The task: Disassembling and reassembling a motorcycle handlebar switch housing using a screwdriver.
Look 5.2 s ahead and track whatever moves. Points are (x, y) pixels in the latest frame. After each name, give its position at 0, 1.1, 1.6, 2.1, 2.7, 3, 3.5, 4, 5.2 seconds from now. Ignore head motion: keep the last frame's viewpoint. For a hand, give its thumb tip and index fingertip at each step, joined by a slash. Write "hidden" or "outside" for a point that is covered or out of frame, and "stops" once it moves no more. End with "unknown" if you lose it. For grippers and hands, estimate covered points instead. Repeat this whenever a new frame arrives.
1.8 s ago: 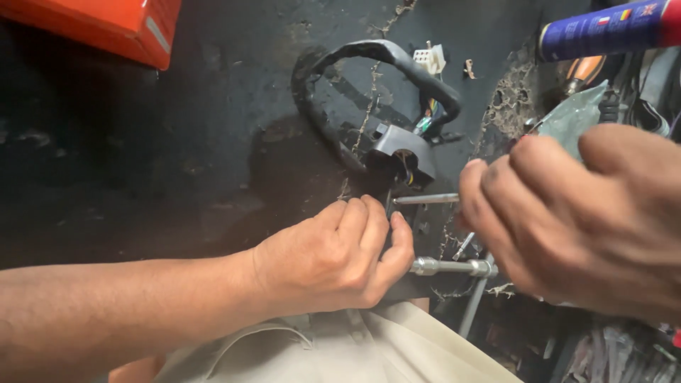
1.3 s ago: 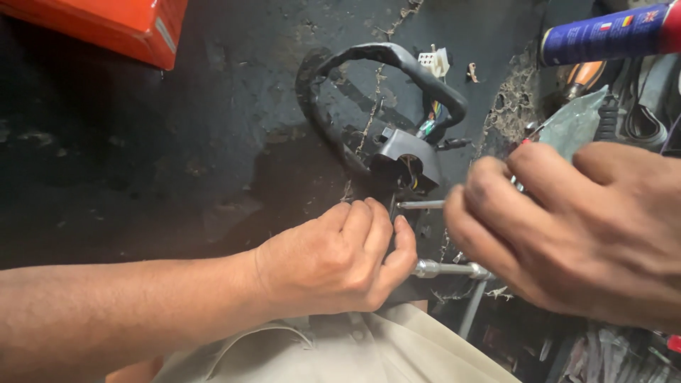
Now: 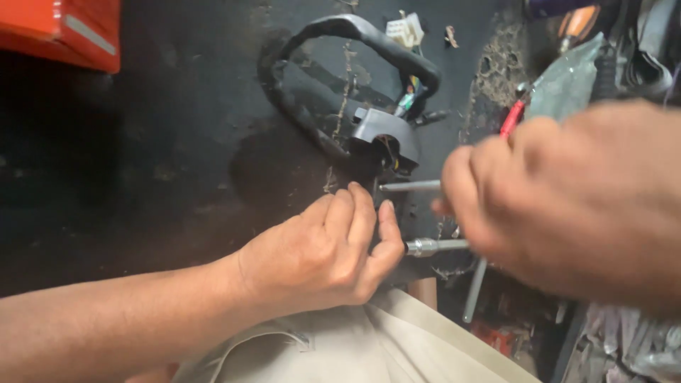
black handlebar switch housing with cable: (383, 155) (382, 148) (383, 146) (384, 147) (377, 154) (393, 144) (394, 137) (393, 144) (401, 156)
green-handled screwdriver: (441, 185) (424, 179) (441, 170) (415, 181) (469, 144) (452, 154) (452, 154) (456, 167) (552, 177)
left hand: (364, 234)/(377, 205) (366, 220)/(374, 197) (370, 212)/(371, 197) (362, 212)/(366, 206) (388, 216)/(369, 175) (368, 201)/(380, 169) (365, 198)/(392, 177) (357, 191)/(380, 159) (352, 203)/(389, 147)
right hand: (467, 216)/(523, 187) (509, 206)/(441, 160) (492, 194)/(432, 163) (527, 214)/(429, 164) (465, 155)/(471, 135) (448, 162)/(457, 142) (449, 160)/(456, 141) (458, 169)/(465, 154) (523, 173)/(531, 159)

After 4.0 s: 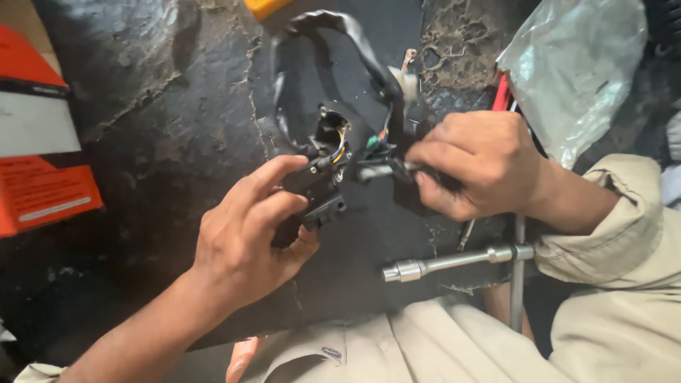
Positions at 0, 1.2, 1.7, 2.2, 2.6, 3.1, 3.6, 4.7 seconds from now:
black handlebar switch housing with cable: (322, 173) (309, 190) (317, 189) (313, 183) (315, 181) (312, 187) (303, 194) (288, 190)
green-handled screwdriver: (417, 171) (473, 149) hidden hidden hidden (479, 168) stops
left hand: (307, 223)/(295, 196) (294, 237)/(276, 192) (293, 235)/(261, 192) (296, 240)/(259, 180) (290, 239)/(261, 167) (291, 241)/(258, 168) (292, 240)/(251, 169) (277, 226)/(262, 153)
right hand: (420, 173)/(419, 157) (426, 179)/(428, 162) (341, 154)/(330, 117) (365, 190)/(313, 120) (370, 172)/(310, 125) (361, 166)/(330, 129) (360, 206)/(346, 166) (331, 240)/(291, 145)

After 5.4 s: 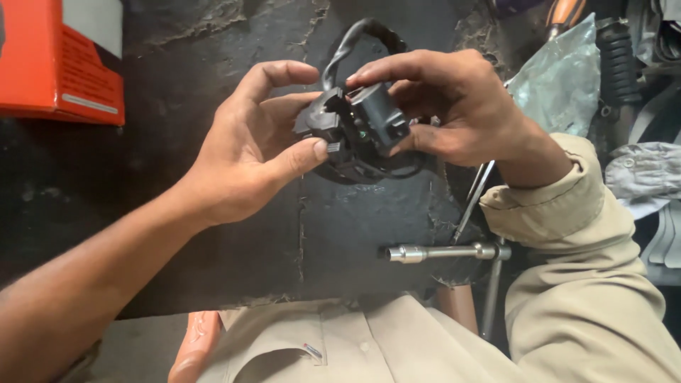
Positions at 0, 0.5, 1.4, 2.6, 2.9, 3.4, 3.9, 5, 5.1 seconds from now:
black handlebar switch housing with cable: (354, 121) (353, 112) (343, 132) (342, 145) (340, 168) (334, 180) (332, 184) (341, 171) (353, 160)
left hand: (321, 150)/(314, 75) (322, 123)/(333, 83) (327, 153)/(332, 99) (336, 186)/(326, 88) (341, 222)/(364, 130) (335, 227)/(355, 152) (347, 224)/(365, 128) (362, 230)/(352, 105) (350, 226)/(359, 95)
right hand: (398, 135)/(363, 77) (401, 130)/(377, 66) (383, 125)/(359, 88) (379, 145)/(377, 124) (379, 174)/(371, 166) (370, 176)/(367, 168) (370, 163)/(365, 163) (366, 174)/(361, 125) (381, 155)/(372, 115)

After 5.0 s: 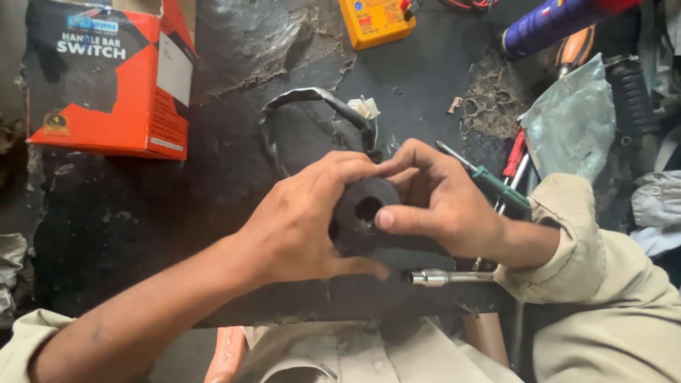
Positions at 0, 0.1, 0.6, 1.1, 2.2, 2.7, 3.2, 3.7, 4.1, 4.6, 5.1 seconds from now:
black handlebar switch housing with cable: (364, 216) (374, 207) (361, 208) (363, 198) (364, 199) (364, 204) (360, 197) (340, 173) (345, 168) (355, 178) (350, 180)
left hand: (382, 269)/(373, 164) (372, 265)/(380, 156) (371, 257)/(355, 170) (379, 244)/(349, 166) (361, 247)/(372, 147) (365, 254)/(358, 160) (342, 221)/(351, 160) (361, 199)/(335, 135) (360, 197)/(337, 129) (352, 210)/(344, 146) (361, 204)/(341, 149)
right hand: (386, 219)/(380, 176) (399, 202)/(390, 167) (392, 183)/(375, 182) (383, 241)/(362, 172) (360, 250)/(382, 147) (364, 260)/(366, 162) (355, 239)/(364, 154) (370, 215)/(389, 171) (364, 269)/(355, 183) (359, 222)/(391, 165) (357, 215)/(369, 154)

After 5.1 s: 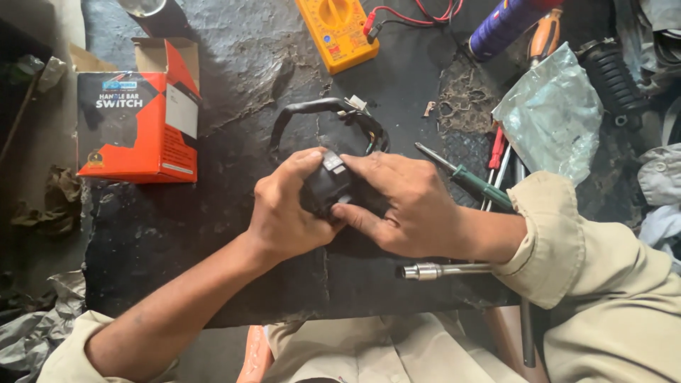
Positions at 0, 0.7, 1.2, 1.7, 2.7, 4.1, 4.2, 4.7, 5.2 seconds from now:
black handlebar switch housing with cable: (332, 184) (335, 195) (330, 199) (339, 206) (340, 204) (337, 184) (339, 185) (340, 188) (333, 186)
left hand: (350, 206)/(318, 156) (344, 217)/(323, 165) (345, 222)/(318, 168) (339, 234)/(330, 178) (360, 240)/(324, 164) (342, 228)/(331, 204) (339, 227)/(332, 205) (336, 232)/(333, 207) (338, 229)/(334, 201)
right hand: (341, 214)/(343, 158) (346, 224)/(333, 167) (348, 226)/(328, 173) (353, 234)/(340, 190) (346, 229)/(329, 170) (352, 238)/(362, 191) (350, 236)/(361, 194) (354, 239)/(358, 198) (355, 243)/(353, 204)

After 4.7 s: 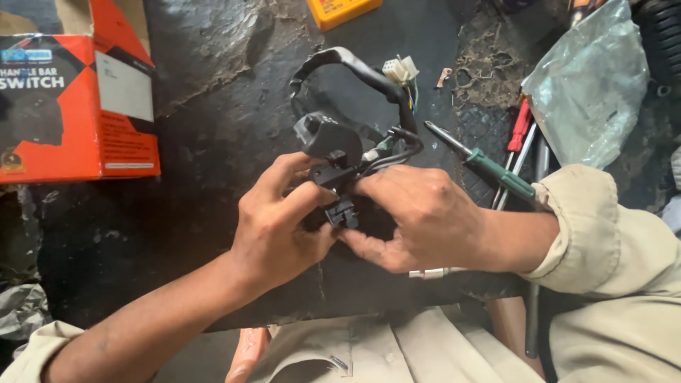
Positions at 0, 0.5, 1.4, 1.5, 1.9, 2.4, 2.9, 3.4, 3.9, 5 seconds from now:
black handlebar switch housing with cable: (334, 172) (326, 171) (330, 175) (329, 174) (329, 173) (345, 174) (354, 182) (342, 181) (340, 179) (335, 178)
green-handled screwdriver: (481, 164) (481, 164) (481, 164) (481, 164) (481, 164) (481, 164) (489, 161) (410, 202) (382, 166) (381, 156)
left hand: (330, 222)/(326, 196) (332, 219)/(326, 191) (329, 218)/(314, 183) (332, 215)/(313, 186) (332, 223)/(312, 182) (342, 225)/(330, 164) (347, 241)/(365, 156) (344, 236)/(332, 152) (338, 236)/(322, 176) (340, 227)/(321, 181)
right hand: (350, 235)/(356, 187) (352, 238)/(350, 195) (353, 244)/(359, 201) (356, 239)/(361, 200) (354, 244)/(356, 197) (497, 157)/(511, 145) (487, 174)/(496, 159) (453, 226)/(410, 199) (408, 190)/(404, 164) (407, 167)/(431, 137)

